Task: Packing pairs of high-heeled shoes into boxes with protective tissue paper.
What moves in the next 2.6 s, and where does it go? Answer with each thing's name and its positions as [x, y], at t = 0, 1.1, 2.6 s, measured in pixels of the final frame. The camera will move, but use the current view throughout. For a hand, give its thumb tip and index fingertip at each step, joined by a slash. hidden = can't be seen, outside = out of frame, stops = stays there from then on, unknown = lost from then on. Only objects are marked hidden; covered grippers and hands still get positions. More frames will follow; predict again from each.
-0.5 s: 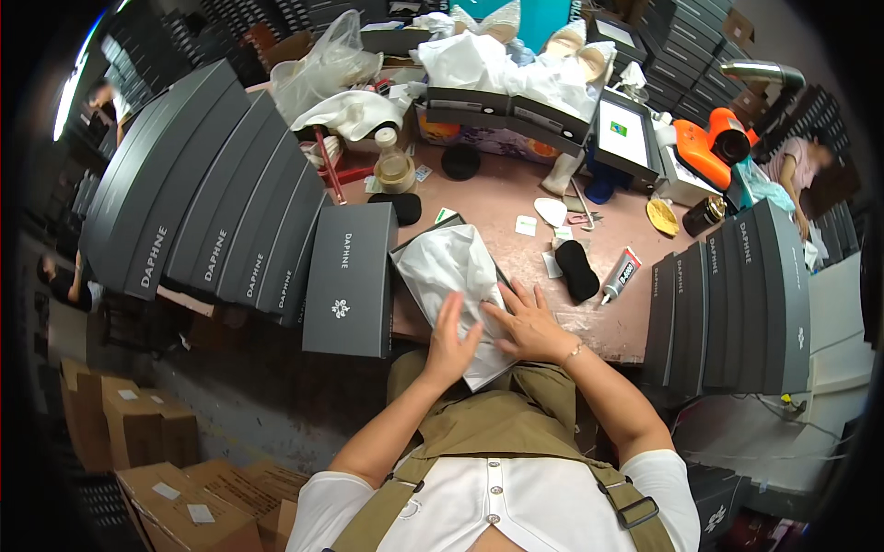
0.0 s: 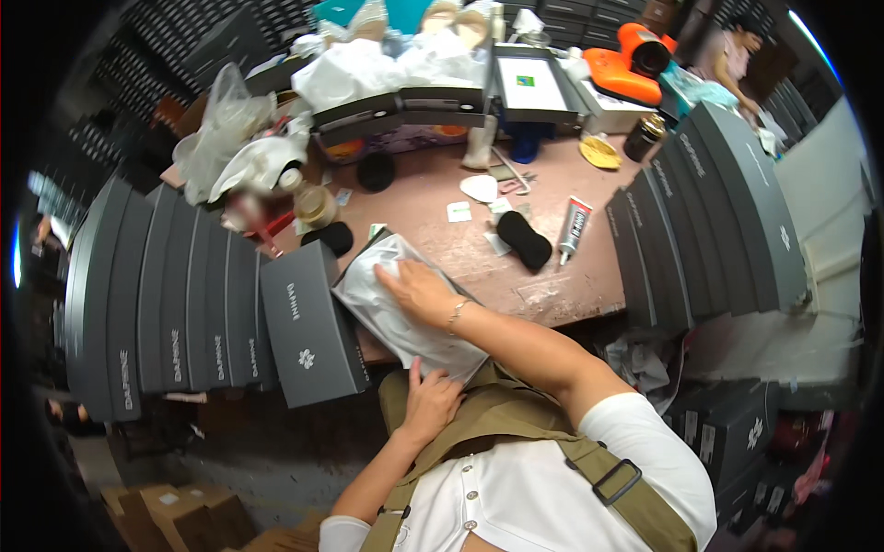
gray DAPHNE shoebox lid: [532, 84] [532, 84] [431, 301]
left hand: [459, 398]/[459, 385] [296, 387]/[291, 380] [402, 313]/[354, 300]
right hand: [399, 292]/[377, 269] [456, 299]/[451, 257] [493, 315]/[498, 281]

